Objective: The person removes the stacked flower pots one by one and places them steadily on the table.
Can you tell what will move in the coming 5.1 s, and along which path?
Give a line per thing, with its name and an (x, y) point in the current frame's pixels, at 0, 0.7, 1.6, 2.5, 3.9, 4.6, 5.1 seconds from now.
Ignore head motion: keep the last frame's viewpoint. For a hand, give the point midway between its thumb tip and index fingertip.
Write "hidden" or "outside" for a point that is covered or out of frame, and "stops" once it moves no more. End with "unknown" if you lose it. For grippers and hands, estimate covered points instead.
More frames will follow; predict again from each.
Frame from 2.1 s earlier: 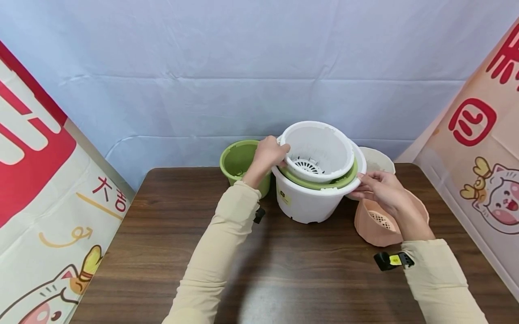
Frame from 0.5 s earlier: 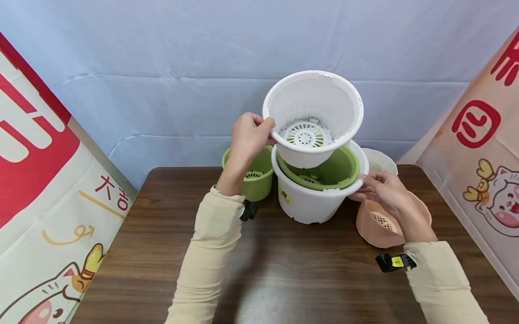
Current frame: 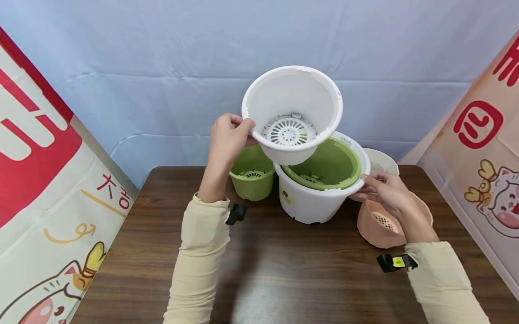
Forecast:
small white flower pot: (292, 116) (247, 119) (212, 139) (188, 146) (195, 170) stops
left hand: (257, 123) (218, 134) (189, 154) (171, 161) (182, 179) stops

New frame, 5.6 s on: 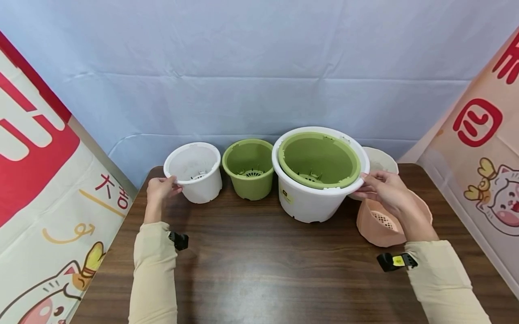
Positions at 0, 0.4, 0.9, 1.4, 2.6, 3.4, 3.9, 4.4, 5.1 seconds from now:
left hand: (180, 179) (179, 178) (184, 175) (194, 170) (230, 166) (258, 158) (272, 151) (283, 153) (288, 155)

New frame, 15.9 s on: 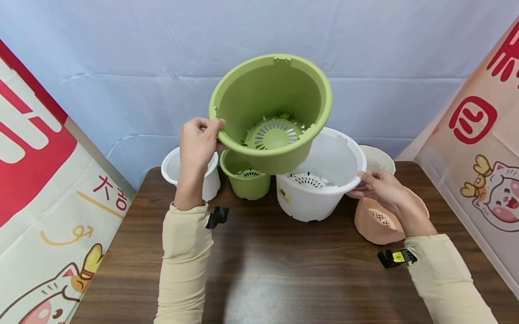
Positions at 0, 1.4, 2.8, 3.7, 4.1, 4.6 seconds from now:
large green flower pot: hidden (219, 148) (206, 196) (210, 207) stops

